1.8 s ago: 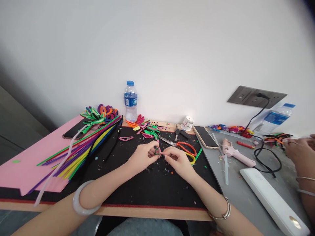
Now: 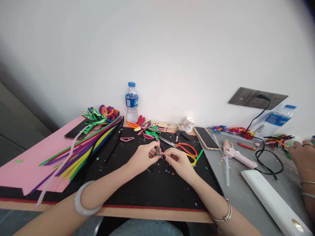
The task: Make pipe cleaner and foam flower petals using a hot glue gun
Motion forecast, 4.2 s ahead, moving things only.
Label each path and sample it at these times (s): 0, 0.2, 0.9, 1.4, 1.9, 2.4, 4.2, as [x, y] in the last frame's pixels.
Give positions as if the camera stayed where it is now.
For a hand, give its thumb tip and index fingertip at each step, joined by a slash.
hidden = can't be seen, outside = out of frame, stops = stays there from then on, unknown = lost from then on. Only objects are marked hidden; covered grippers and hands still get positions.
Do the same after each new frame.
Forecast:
pink and green pipe cleaner petal: [159, 151] [160, 152] [162, 157] [162, 158] [162, 156] [161, 156] [159, 150]
pink hot glue gun: [233, 152] [233, 152] [233, 152] [233, 152] [233, 152] [233, 152] [221, 136]
left hand: [161, 157]/[161, 152] [162, 157]/[162, 152] [163, 163]/[164, 157] [164, 165]/[164, 157] [164, 162]/[163, 154] [163, 161]/[163, 154] [162, 155]/[161, 148]
right hand: [165, 157]/[162, 158] [166, 154]/[164, 157] [169, 150]/[166, 155] [169, 149]/[167, 156] [169, 150]/[166, 152] [171, 148]/[168, 150] [214, 143]/[211, 140]

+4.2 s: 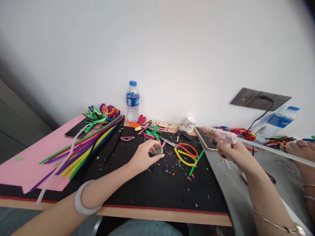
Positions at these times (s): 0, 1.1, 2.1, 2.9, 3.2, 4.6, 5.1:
pink hot glue gun: [223, 137] [187, 152] stops
right hand: [216, 144]/[213, 140] [182, 159]/[181, 154] [182, 159]/[182, 154] [182, 160]/[182, 157] stops

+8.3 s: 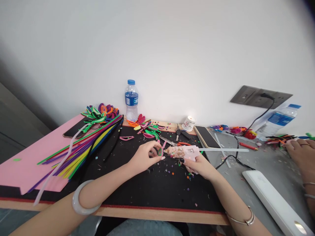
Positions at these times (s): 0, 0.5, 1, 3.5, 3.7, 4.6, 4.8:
pink and green pipe cleaner petal: [161, 151] [162, 153] [162, 153] [162, 155] [163, 155] [163, 157] [164, 159]
pink hot glue gun: [187, 153] [187, 152] [188, 151] hidden [230, 151] stops
left hand: [163, 158]/[162, 150] [164, 159]/[162, 151] [164, 159]/[162, 151] [165, 161]/[163, 153] [165, 161]/[164, 154] [164, 163]/[165, 156] [165, 166]/[166, 157]

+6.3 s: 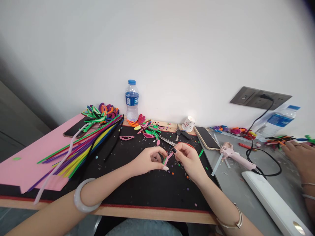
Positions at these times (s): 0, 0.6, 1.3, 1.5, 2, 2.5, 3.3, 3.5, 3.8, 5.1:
pink and green pipe cleaner petal: [166, 160] [164, 158] [164, 157] [164, 157] [163, 156] [163, 155] stops
left hand: [169, 170]/[167, 159] [168, 167]/[165, 156] [168, 165]/[165, 156] [167, 165]/[164, 156] [167, 164]/[163, 155] [167, 163]/[162, 154] [163, 161]/[161, 153] [162, 161]/[161, 153] [164, 161]/[161, 152] [163, 158]/[162, 154]
right hand: [174, 149]/[175, 155] [173, 151]/[175, 156] [173, 153]/[174, 158] [173, 153]/[175, 158] [172, 155]/[172, 159] [170, 156]/[170, 160] [167, 159]/[167, 163] [167, 160]/[166, 163] [170, 158]/[167, 159] [170, 160]/[166, 160]

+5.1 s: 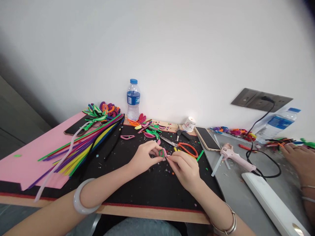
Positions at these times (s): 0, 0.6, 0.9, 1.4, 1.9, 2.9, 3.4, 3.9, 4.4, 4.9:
right hand: [171, 160]/[167, 160] [174, 156]/[171, 157] [175, 154]/[172, 155] [173, 155]/[171, 157] [172, 156]/[170, 158] [170, 158]/[167, 159] stops

